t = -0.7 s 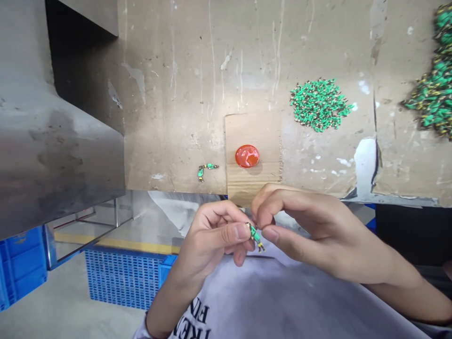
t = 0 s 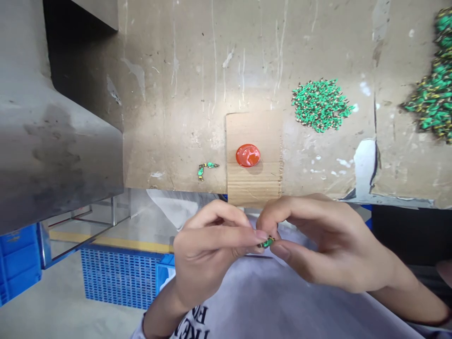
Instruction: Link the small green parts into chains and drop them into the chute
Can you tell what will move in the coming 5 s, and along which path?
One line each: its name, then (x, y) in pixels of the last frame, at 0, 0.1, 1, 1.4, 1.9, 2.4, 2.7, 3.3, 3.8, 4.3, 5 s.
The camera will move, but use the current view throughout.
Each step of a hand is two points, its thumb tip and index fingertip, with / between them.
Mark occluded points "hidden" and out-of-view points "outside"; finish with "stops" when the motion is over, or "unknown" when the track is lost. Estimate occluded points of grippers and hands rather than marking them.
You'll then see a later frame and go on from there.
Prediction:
green and gold linked piece: (266, 242) (266, 242) (264, 237) (263, 242) (259, 239) (253, 238) (252, 238) (255, 241) (253, 238) (250, 236) (252, 240)
left hand: (266, 246)/(277, 240) (264, 243)/(275, 240) (270, 243)/(269, 236) (267, 243)/(267, 242) (259, 236)/(262, 242) (245, 226)/(252, 240) (240, 222)/(250, 241) (253, 234)/(254, 245) (242, 225)/(254, 241) (243, 225)/(251, 236) (255, 245)/(253, 247)
right hand: (265, 247)/(267, 244) (263, 247)/(261, 245) (263, 241)/(266, 256) (264, 242)/(259, 264) (260, 240)/(258, 263) (255, 238)/(256, 265) (252, 236)/(254, 263) (255, 241)/(256, 266) (257, 237)/(271, 264) (252, 236)/(256, 264) (261, 240)/(261, 254)

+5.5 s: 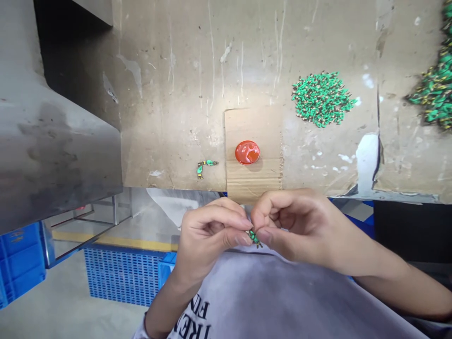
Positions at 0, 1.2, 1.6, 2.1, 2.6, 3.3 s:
green and gold linked piece: (254, 236) (256, 238) (257, 237) (255, 240) (257, 242) (250, 245)
left hand: (257, 240)/(248, 226) (260, 238)/(254, 231) (262, 236)/(264, 238) (248, 233)/(257, 247) (263, 253)/(256, 239) (254, 239)/(249, 229)
right hand: (246, 240)/(263, 239) (252, 242)/(261, 241) (260, 240)/(267, 245) (262, 238)/(271, 253) (263, 230)/(271, 250) (261, 229)/(267, 245)

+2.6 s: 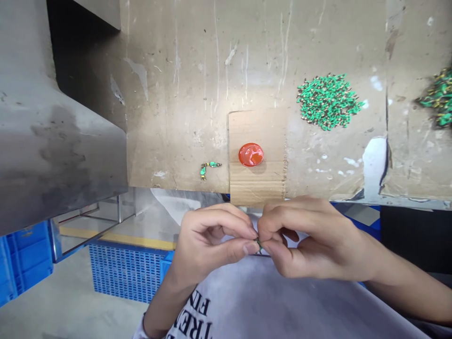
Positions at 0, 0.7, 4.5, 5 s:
tiny green part: hidden hidden (357, 82) (362, 108)
left hand: (265, 256)/(259, 243) (257, 242)/(252, 232) unknown
right hand: (266, 233)/(273, 254) (263, 232)/(269, 248) (355, 93)/(347, 84) (364, 108)/(361, 110)

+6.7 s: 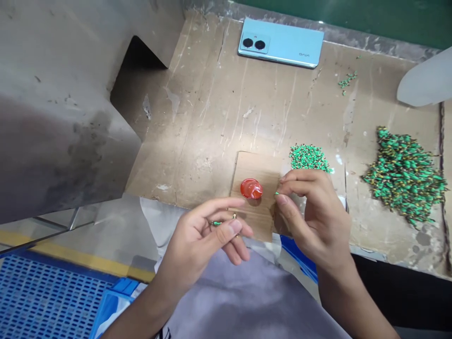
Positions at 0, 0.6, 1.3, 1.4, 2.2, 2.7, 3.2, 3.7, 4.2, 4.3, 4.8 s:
green and gold linked piece: (234, 218) (231, 213) (233, 213) (233, 214) (234, 216) (244, 227) (248, 233) (249, 234) stops
tiny green part: (277, 194) (266, 192) (264, 192) (264, 192) (267, 200) (253, 225) (251, 229) (250, 231) hidden hidden hidden
left hand: (245, 220)/(249, 210) (239, 214)/(242, 209) (240, 215)/(241, 212) (240, 215)/(241, 212) (241, 217)/(238, 214) (249, 229)/(244, 220) (258, 242)/(246, 228) (258, 243)/(252, 228) (259, 240)/(255, 230) (259, 240)/(255, 232) (257, 248)/(248, 234)
right hand: (280, 196)/(279, 200) (268, 193)/(269, 195) (266, 193)/(268, 196) (266, 193)/(268, 197) (267, 206)/(269, 208) (256, 229)/(256, 234) (258, 231)/(255, 235) (256, 232)/(253, 236) (254, 234)/(250, 236) (255, 234)/(249, 236) (259, 240)/(246, 238)

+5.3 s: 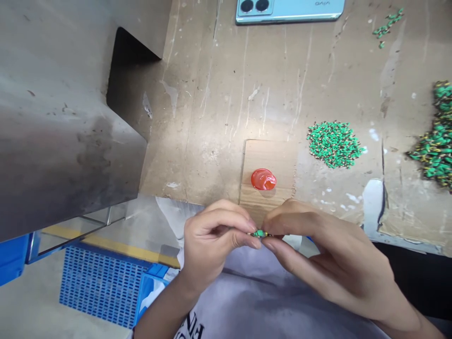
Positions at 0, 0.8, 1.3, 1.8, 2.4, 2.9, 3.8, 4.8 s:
green and gold linked piece: (259, 234) (261, 244) (260, 257) (267, 255) (270, 248) (266, 244) (272, 246) (303, 253)
left hand: (269, 241)/(259, 235) (277, 257)/(255, 250) (270, 259)/(257, 262) (289, 271)/(271, 250) (264, 249)/(276, 248) (262, 244)/(264, 251) (279, 259)/(259, 255) (306, 251)/(276, 262)
right hand: (268, 245)/(265, 243) (269, 251)/(260, 257) (269, 260)/(259, 272) (277, 259)/(270, 267) (283, 254)/(271, 262) (281, 252)/(270, 261) (271, 249)/(274, 251) (313, 264)/(302, 262)

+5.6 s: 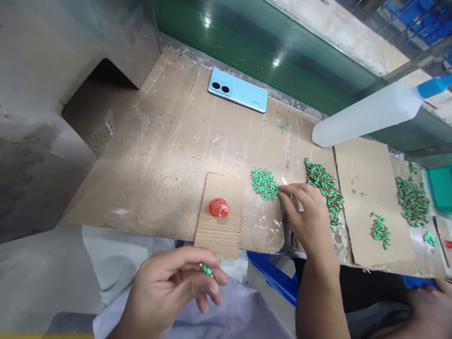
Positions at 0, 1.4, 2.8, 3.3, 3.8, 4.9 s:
green and gold linked piece: (206, 270) (222, 254) (200, 244) (202, 240) hidden hidden
tiny green part: (278, 191) (236, 254) (232, 213) (230, 211) (230, 212) (245, 217)
left hand: (221, 270)/(215, 264) (247, 263)/(241, 262) (209, 245)/(213, 236) (205, 243)/(214, 232) (206, 242)/(215, 234) (215, 248)/(227, 245)
right hand: (282, 193)/(278, 191) (236, 254)/(234, 253) (234, 214)/(235, 217) (232, 213)/(232, 218) (231, 213)/(232, 217) (247, 218)/(246, 222)

